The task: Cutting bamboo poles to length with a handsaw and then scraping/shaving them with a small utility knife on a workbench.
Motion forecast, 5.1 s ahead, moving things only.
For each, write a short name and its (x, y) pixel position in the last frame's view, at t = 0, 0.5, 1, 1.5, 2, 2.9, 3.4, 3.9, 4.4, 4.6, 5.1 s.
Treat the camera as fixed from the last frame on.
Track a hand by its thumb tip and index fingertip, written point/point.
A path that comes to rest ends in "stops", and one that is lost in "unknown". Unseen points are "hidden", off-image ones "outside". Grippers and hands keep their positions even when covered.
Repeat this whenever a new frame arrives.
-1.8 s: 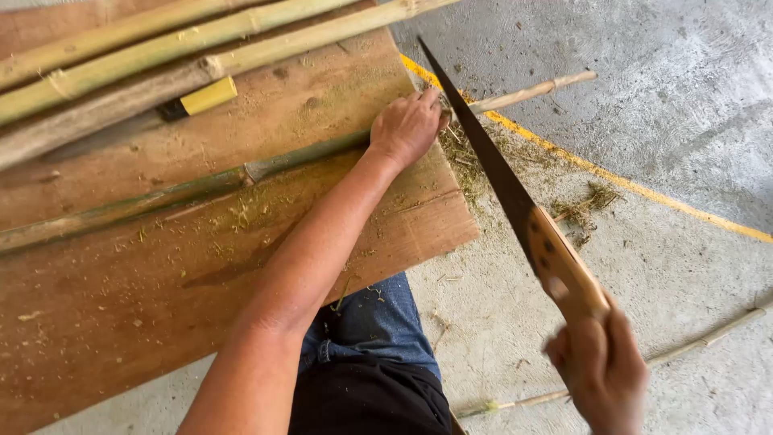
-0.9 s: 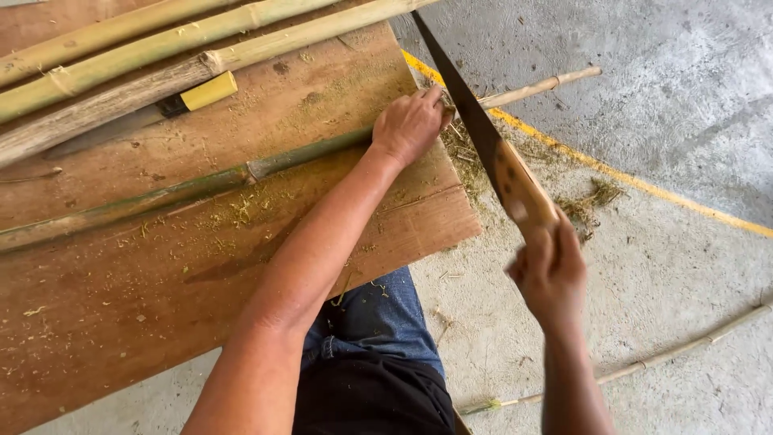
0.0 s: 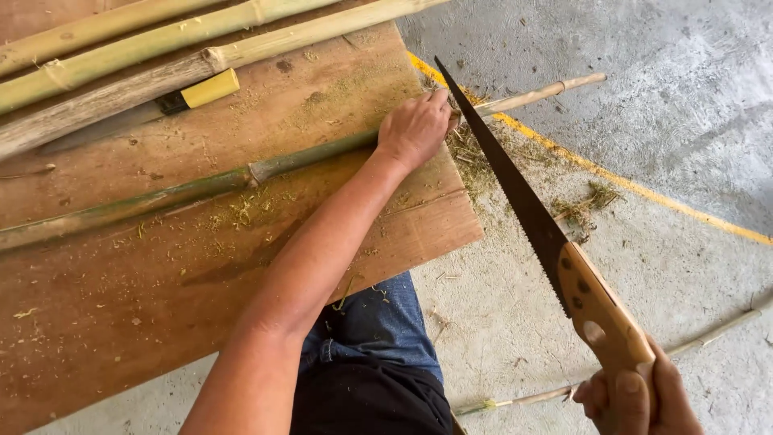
handsaw with wooden handle: (550, 242) (550, 239) (544, 223) (490, 143) (504, 165) (528, 201) (514, 186) (500, 171) (485, 135) (563, 234) (557, 218)
thin dark green bamboo pole: (307, 156) (309, 155) (306, 153) (309, 162) (309, 174) (312, 166) (308, 174) (308, 176) (310, 162) (309, 167) (313, 161)
left hand: (439, 116)/(433, 116) (446, 117)/(438, 114) (446, 117)/(433, 115) (455, 127)/(436, 127) (447, 130)/(436, 128) (457, 131)/(440, 130) (455, 127)/(436, 130) (457, 124)/(444, 123) (457, 132)/(441, 130) (457, 129)/(438, 127) (462, 126)/(441, 127)
right hand: (618, 350)/(617, 318) (622, 365)/(626, 330) (603, 318)/(610, 297) (532, 239)/(555, 197) unknown

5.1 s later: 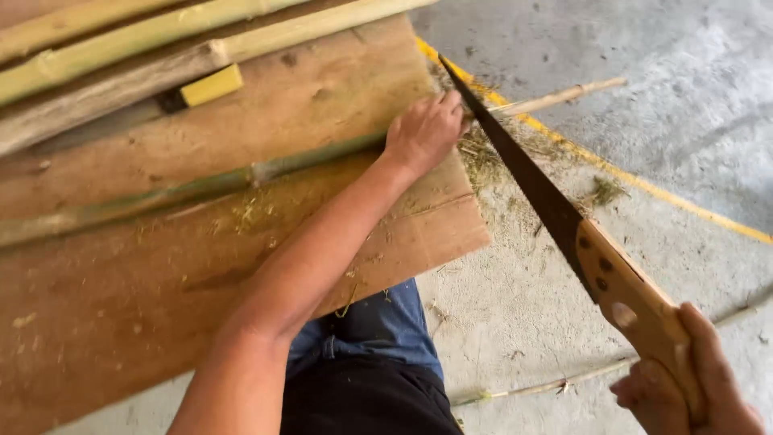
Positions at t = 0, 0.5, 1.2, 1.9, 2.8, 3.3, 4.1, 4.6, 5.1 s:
handsaw with wooden handle: (566, 224) (546, 201) (562, 221) (495, 128) (578, 239) (578, 227) (500, 125) (495, 122) (488, 127)
thin dark green bamboo pole: (314, 157) (313, 156) (311, 162) (314, 171) (319, 175) (315, 168) (315, 165) (318, 167) (306, 172)
left hand: (469, 124)/(447, 123) (461, 131)/(443, 122) (458, 119)/(445, 119) (461, 126)/(452, 125) (467, 127)/(451, 127) (465, 122)/(449, 125) (452, 121)/(453, 113) (453, 124)/(448, 128) (451, 117)/(448, 118)
right hand: (643, 366)/(672, 311) (613, 337)/(647, 282) (633, 345)/(670, 292) (553, 231)/(575, 184) (648, 367)/(691, 320) (667, 352)/(704, 299) (556, 230)/(576, 174) (549, 223)/(568, 173) (561, 242)/(582, 186)

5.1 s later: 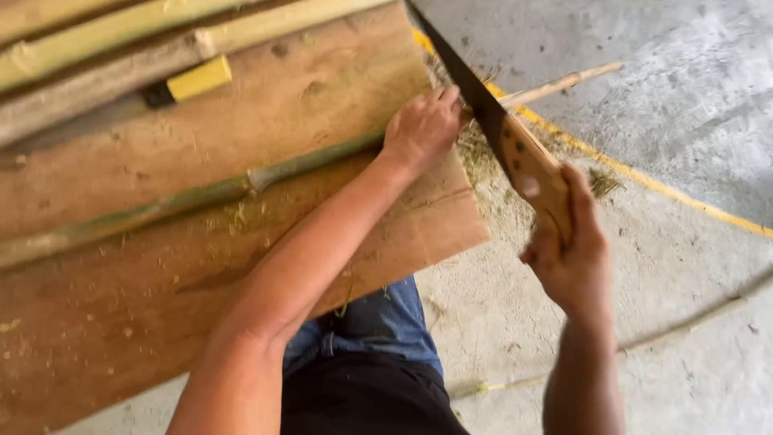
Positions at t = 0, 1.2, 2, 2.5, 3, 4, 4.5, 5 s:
handsaw with wooden handle: (495, 122) (497, 110) (568, 207) (569, 204) (558, 195) (564, 192) (573, 189) (523, 141)
left hand: (458, 112)/(454, 113) (454, 118)/(454, 116) (455, 106)/(448, 112) (455, 110)/(450, 110) (454, 113)/(447, 117) (457, 112)/(449, 118) (455, 102)/(449, 109) (445, 102)/(448, 100)
right hand: (562, 240)/(586, 184) (560, 231)/(589, 171) (636, 320)/(670, 266) (657, 335)/(692, 272) (651, 328)/(680, 264) (658, 322)/(685, 260) (664, 322)/(697, 257) (591, 237)/(615, 172)

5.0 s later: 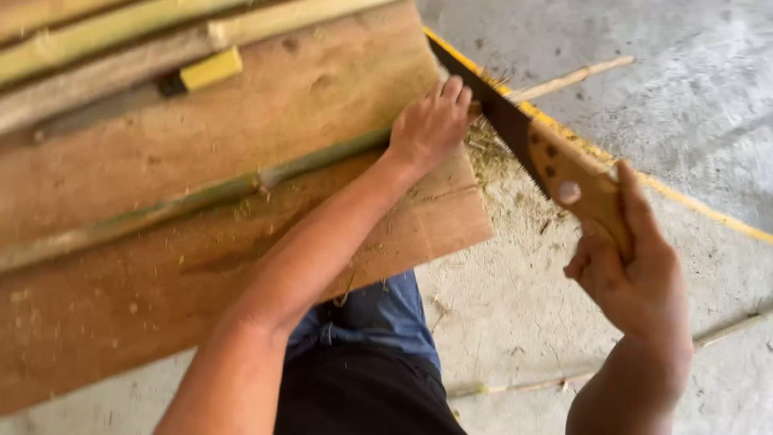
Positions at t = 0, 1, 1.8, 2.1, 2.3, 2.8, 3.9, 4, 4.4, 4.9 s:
handsaw with wooden handle: (517, 129) (508, 150) (513, 126) (519, 152) (517, 158) (520, 138) (523, 72) (527, 61) (519, 153) (525, 142)
left hand: (442, 96)/(444, 94) (443, 109)/(449, 103) (460, 117)/(471, 104) (461, 111)/(460, 108) (459, 110)/(462, 106) (463, 119)/(481, 100) (465, 128)/(460, 111) (465, 127)/(458, 112) (454, 120)/(456, 111) (462, 133)/(466, 116)
right hand: (589, 224)/(612, 157) (559, 254)/(586, 212) (584, 231)/(602, 174) (571, 259)/(598, 219) (562, 262)/(589, 224) (581, 251)/(606, 201) (639, 61)/(626, 39) (636, 39)/(623, 29) (573, 265)/(602, 224) (596, 253)/(620, 200)

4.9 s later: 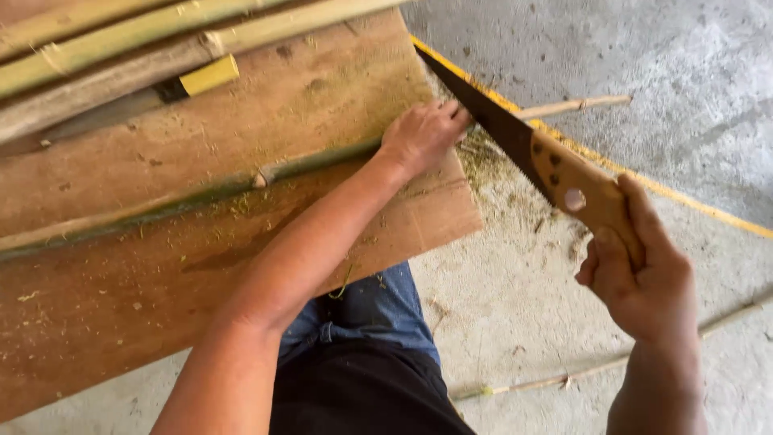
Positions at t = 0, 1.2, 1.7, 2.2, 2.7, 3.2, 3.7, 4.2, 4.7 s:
handsaw with wooden handle: (519, 140) (516, 128) (504, 118) (492, 105) (495, 136) (499, 143) (497, 124) (499, 123) (553, 187)
thin dark green bamboo pole: (318, 161) (330, 164) (323, 162) (319, 163) (322, 181) (323, 178) (321, 183) (320, 180) (326, 190)
left hand: (460, 134)/(463, 118) (457, 128)/(453, 120) (450, 121)/(456, 113) (449, 120)/(453, 115) (455, 131)/(450, 124) (450, 144)/(450, 132) (454, 141)/(444, 135) (470, 129)/(459, 119) (466, 137)/(457, 129)
right hand: (591, 246)/(613, 194) (583, 229)/(603, 168) (574, 220)/(591, 161) (554, 201)/(574, 139) (547, 229)/(570, 187) (538, 242)/(565, 205) (553, 209)/(574, 164) (574, 221)/(593, 171) (665, 297)/(683, 237)

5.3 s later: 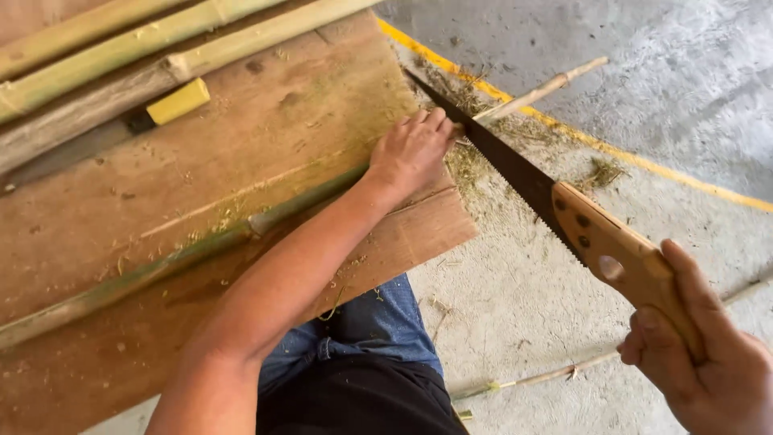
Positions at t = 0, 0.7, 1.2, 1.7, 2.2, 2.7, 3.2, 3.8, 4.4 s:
handsaw with wooden handle: (540, 192) (496, 126) (563, 182) (578, 223) (586, 250) (488, 110) (571, 212) (565, 239) (571, 232)
thin dark green bamboo pole: (308, 198) (313, 189) (314, 192) (313, 183) (309, 183) (306, 187) (304, 176) (301, 179) (305, 183)
left hand: (439, 145)/(438, 139) (446, 139)/(453, 126) (461, 134)/(446, 116) (455, 137)/(441, 124) (457, 133)/(436, 127) (437, 121)/(441, 112) (441, 125)/(429, 126) (439, 118)/(437, 110) (430, 109)/(431, 99)
right hand: (644, 317)/(672, 254) (577, 236)/(598, 177) (679, 302)/(715, 253) (683, 374)/(720, 322) (714, 399)/(751, 353) (549, 206)/(577, 151) (653, 349)/(686, 302) (661, 382)/(690, 334) (665, 375)/(697, 323)

